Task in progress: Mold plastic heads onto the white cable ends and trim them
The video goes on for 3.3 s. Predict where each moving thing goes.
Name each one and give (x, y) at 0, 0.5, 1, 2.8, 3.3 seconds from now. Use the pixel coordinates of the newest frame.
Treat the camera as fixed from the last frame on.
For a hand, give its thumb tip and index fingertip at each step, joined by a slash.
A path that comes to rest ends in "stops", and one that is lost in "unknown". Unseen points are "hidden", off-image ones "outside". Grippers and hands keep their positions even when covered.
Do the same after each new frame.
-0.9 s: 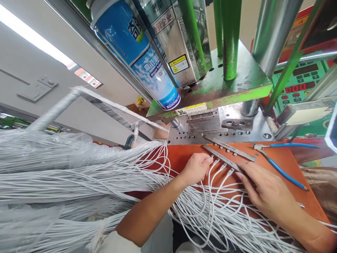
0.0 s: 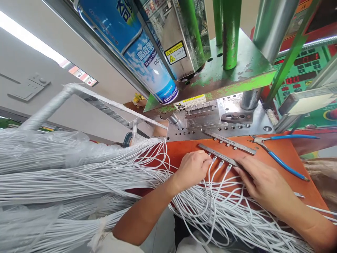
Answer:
bunch of four white cables: (216, 169) (217, 169) (215, 168) (208, 144) (210, 152)
left hand: (211, 160)/(212, 166) (208, 161)/(207, 167) (203, 159)/(206, 164) (199, 119)/(204, 113) (202, 121)/(205, 117)

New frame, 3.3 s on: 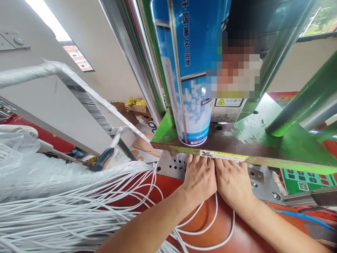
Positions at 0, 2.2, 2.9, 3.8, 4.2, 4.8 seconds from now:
blue-handled pliers: (298, 214) (298, 214) (298, 214) (298, 214) (291, 228) outside
bunch of four white cables: (213, 211) (213, 195) stops
right hand: (218, 166)/(213, 165) outside unknown

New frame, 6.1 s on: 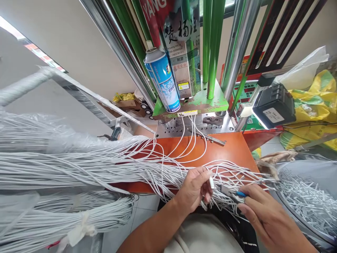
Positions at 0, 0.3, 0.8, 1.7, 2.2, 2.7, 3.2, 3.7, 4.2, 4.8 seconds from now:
blue-handled pliers: (234, 194) (238, 196) (239, 212) (233, 195) (231, 189) (231, 186) (233, 181) (230, 180) stops
white cable with molded head: (211, 182) (214, 185) (218, 189) (215, 183) (217, 180) (218, 181) (216, 185) stops
left hand: (213, 170)/(210, 184) (216, 174)/(212, 187) (223, 177)/(218, 193) (214, 174)/(212, 188) (215, 172)/(216, 186) (216, 172)/(216, 187) (215, 174)/(215, 190) (214, 177)/(213, 193) stops
right hand: (240, 204)/(243, 214) (243, 207)/(249, 214) (243, 210)/(246, 233) (237, 203)/(245, 215) (235, 196)/(239, 206) (236, 192)/(242, 203) (236, 188)/(242, 191) (237, 187)/(244, 190) (235, 187)/(238, 185) (235, 185)/(239, 184)

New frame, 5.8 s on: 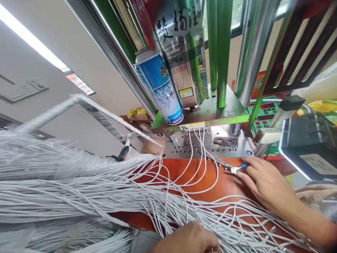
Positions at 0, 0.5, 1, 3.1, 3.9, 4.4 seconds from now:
blue-handled pliers: (240, 169) (246, 178) stops
bunch of four white cables: (200, 153) (198, 147) (196, 142) (229, 198) (221, 170) (221, 172)
left hand: outside (201, 134)/(201, 140) (197, 131)/(201, 135) (232, 201)/(236, 216) (221, 171)/(225, 180) (219, 171)/(222, 188)

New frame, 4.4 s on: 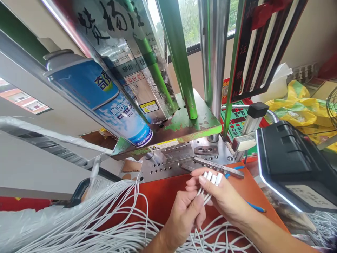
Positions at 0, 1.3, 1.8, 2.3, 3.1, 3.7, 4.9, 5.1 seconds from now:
bunch of four white cables: (206, 188) (201, 194) (204, 200) (95, 169) (131, 199) stops
bunch of four white cables: hidden hidden hidden hidden (179, 248) outside (203, 227) (203, 238)
left hand: (203, 193)/(210, 213) (182, 196)/(193, 187) (186, 211)/(196, 196) (94, 189)/(94, 177) (170, 231)/(174, 220) outside (219, 245)/(218, 237) (217, 234)/(218, 237)
right hand: (198, 176)/(193, 174) (208, 168)/(204, 174) (210, 169)/(205, 172) (198, 207)/(196, 203) (194, 239)/(191, 242) outside (205, 201)/(202, 189) (201, 192)/(195, 184)

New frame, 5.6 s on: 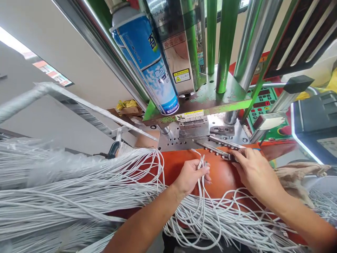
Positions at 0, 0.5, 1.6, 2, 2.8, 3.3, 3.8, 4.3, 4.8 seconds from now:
metal connector jig bar: (227, 144) (231, 144) (208, 162) (210, 162) (215, 159) stops
bunch of four white cables: (202, 167) (200, 165) (208, 177) (207, 177) (209, 178) (207, 177) (208, 176) (208, 176) (204, 177)
left hand: (213, 168)/(210, 168) (207, 160)/(208, 162) (222, 177)/(215, 185) (222, 178)/(214, 185) (211, 168)/(210, 174) (211, 168)/(211, 173) (212, 167)/(213, 176) (213, 167)/(213, 175) (204, 165)/(205, 165)
right hand: (234, 161)/(230, 156) (242, 150)/(240, 148) (222, 175)/(215, 170) (222, 175)/(217, 173) (226, 173)/(220, 165) stops

